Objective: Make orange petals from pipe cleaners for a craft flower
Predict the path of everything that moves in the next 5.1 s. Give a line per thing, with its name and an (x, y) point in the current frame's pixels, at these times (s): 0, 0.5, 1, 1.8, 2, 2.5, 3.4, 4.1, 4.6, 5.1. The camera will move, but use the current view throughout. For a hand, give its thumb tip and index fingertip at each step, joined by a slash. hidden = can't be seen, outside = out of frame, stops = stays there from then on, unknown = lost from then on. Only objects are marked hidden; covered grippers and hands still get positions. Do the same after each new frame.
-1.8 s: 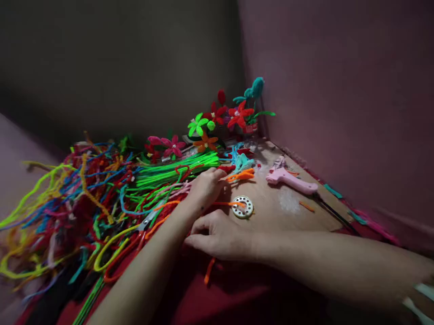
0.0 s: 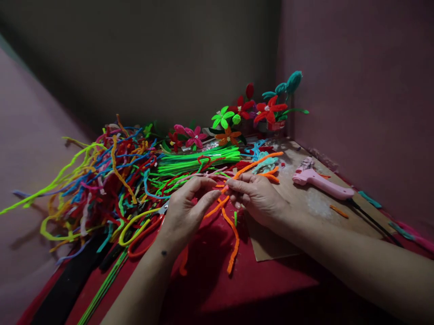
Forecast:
orange pipe cleaner: (227, 187) (225, 192) (224, 192) (225, 192) (224, 193) (223, 194) (220, 191) (223, 193) stops
left hand: (220, 191)/(220, 188) (225, 197)/(226, 200) (222, 196)/(224, 201) (222, 203)/(225, 201) (222, 202)/(223, 199) (222, 204)/(223, 204) (222, 198)/(221, 197) (219, 198)/(222, 203) (218, 202)/(225, 197) (218, 206)/(223, 199)
right hand: (228, 181)/(230, 186) (227, 187)/(231, 198) (226, 189)/(229, 197) (227, 192)/(231, 199) (226, 192)/(229, 198) (224, 192)/(232, 199) (223, 195)/(221, 208) (219, 211)/(223, 210) (223, 206)/(229, 209) (223, 205)/(234, 211)

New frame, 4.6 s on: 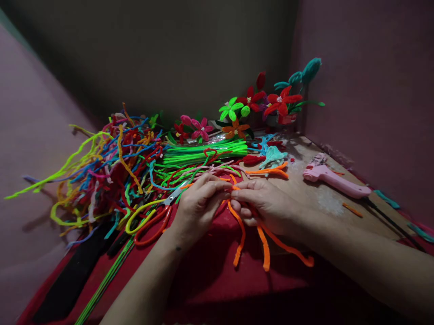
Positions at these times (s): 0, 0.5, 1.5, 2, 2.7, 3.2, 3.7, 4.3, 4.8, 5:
orange pipe cleaner: (234, 186) (233, 188) (233, 182) (233, 181) (239, 182) (240, 180) (240, 179) (242, 181) (233, 182) (233, 181)
scissors with yellow and red handles: (167, 201) (167, 201) (166, 203) (147, 208) (203, 208) (205, 205) (206, 205) (208, 207) (194, 198) (196, 203)
left hand: (227, 194)/(234, 189) (226, 199)/(231, 191) (165, 205)/(163, 206) (138, 219)/(143, 206) (185, 222)/(197, 197) (192, 214)/(202, 194) (188, 215)/(199, 194) (190, 221)/(204, 200) (189, 216)/(200, 191) (192, 224)/(200, 193)
right hand: (232, 198)/(238, 201) (232, 198)/(243, 204) (237, 183)/(232, 191) (235, 188)/(238, 186) (237, 193)/(237, 188) (236, 197)/(234, 192) (238, 198)/(234, 191) (240, 198)/(237, 192) (235, 186)/(241, 189) (235, 186)/(237, 189)

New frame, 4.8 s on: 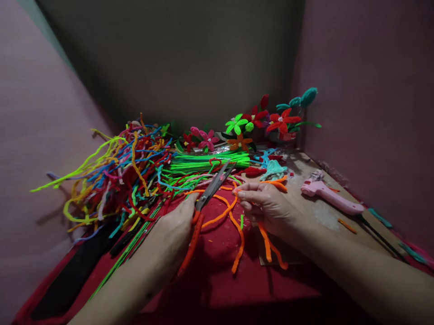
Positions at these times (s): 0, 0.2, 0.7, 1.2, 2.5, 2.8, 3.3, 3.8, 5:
scissors with yellow and red handles: (201, 203) (201, 208) (208, 215) (207, 214) (209, 220) (208, 220) (202, 213) (197, 220) (199, 221)
left hand: (194, 220)/(206, 197) (196, 227)/(205, 199) (193, 229)/(205, 203) (188, 227)/(200, 204) (189, 237)/(204, 221) (189, 233)/(200, 219) (185, 231)/(196, 217) (184, 236)/(199, 209) (189, 242)/(206, 211)
right hand: (238, 195)/(243, 197) (238, 194)/(240, 198) (238, 196)/(242, 195) (239, 198)/(239, 198) (240, 197)/(240, 202) (240, 203)/(242, 210) (238, 195)/(238, 200) stops

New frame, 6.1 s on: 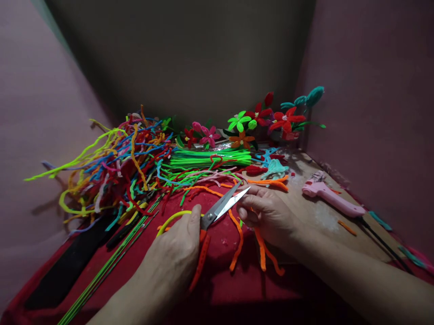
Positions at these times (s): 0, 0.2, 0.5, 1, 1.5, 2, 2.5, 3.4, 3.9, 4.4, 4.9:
orange pipe cleaner: (241, 192) (241, 192) (241, 192) (235, 192) (241, 191) (242, 188) (235, 189) (232, 177) (239, 170) (221, 190) (203, 196)
scissors with yellow and red handles: (207, 219) (207, 220) (207, 221) (181, 208) (162, 200) (145, 212) stops
right hand: (239, 201)/(240, 203) (239, 200)/(239, 203) (239, 199)/(239, 201) (236, 196)/(233, 195) (241, 187)/(243, 184) (247, 181)/(248, 180) (239, 192)/(246, 198) (246, 183)/(256, 187) (248, 182)/(255, 185) (227, 214)/(229, 214) (225, 214)/(222, 224)

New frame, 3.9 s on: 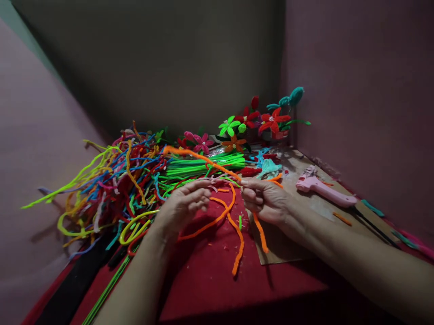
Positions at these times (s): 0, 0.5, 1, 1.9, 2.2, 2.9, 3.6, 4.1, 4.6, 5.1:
orange pipe cleaner: (231, 174) (216, 196) (199, 204) (205, 229) (240, 257) (246, 235) (246, 236) (247, 245) (255, 221) (231, 205)
left hand: (206, 191)/(209, 183) (208, 180)/(216, 187) (175, 178)/(181, 176) (152, 177)/(152, 173) (190, 179)/(198, 178) (191, 182)/(194, 196) (201, 186)/(207, 184) (195, 180)/(197, 179) (181, 176)/(179, 172) (237, 206)/(246, 206)
right hand: (241, 185)/(248, 187) (223, 219)/(226, 219) (222, 219)/(220, 229) (218, 238)/(213, 248) (207, 227)/(207, 238) (222, 217)/(221, 225) (228, 213)/(223, 222) (223, 221)/(219, 231) (239, 183)/(240, 184) (247, 175)/(243, 171)

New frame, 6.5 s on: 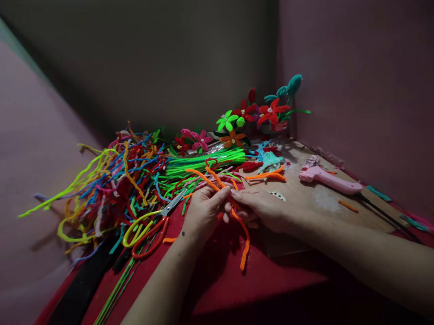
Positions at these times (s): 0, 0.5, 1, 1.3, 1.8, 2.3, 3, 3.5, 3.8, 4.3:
orange pipe cleaner: (222, 192) (217, 190) (220, 188) (216, 189) (211, 194) (217, 187) (211, 185) (213, 189) (215, 189) (219, 189)
left hand: (232, 187)/(234, 191) (222, 182)/(223, 190) (223, 182)/(225, 185) (226, 185)/(221, 203) (195, 176)/(196, 189) (228, 190)/(229, 196) (224, 188)/(222, 199) (227, 193)/(226, 198) (228, 194)/(228, 202) (232, 197)/(231, 201)
right hand: (230, 191)/(228, 213) (233, 192)/(231, 201) (230, 199)/(228, 203) (228, 199)/(235, 211) (229, 207)/(232, 216) (228, 197)/(229, 210) (233, 204)/(231, 203) (234, 201)/(230, 203) (232, 205)/(228, 205) (231, 204)/(236, 206)

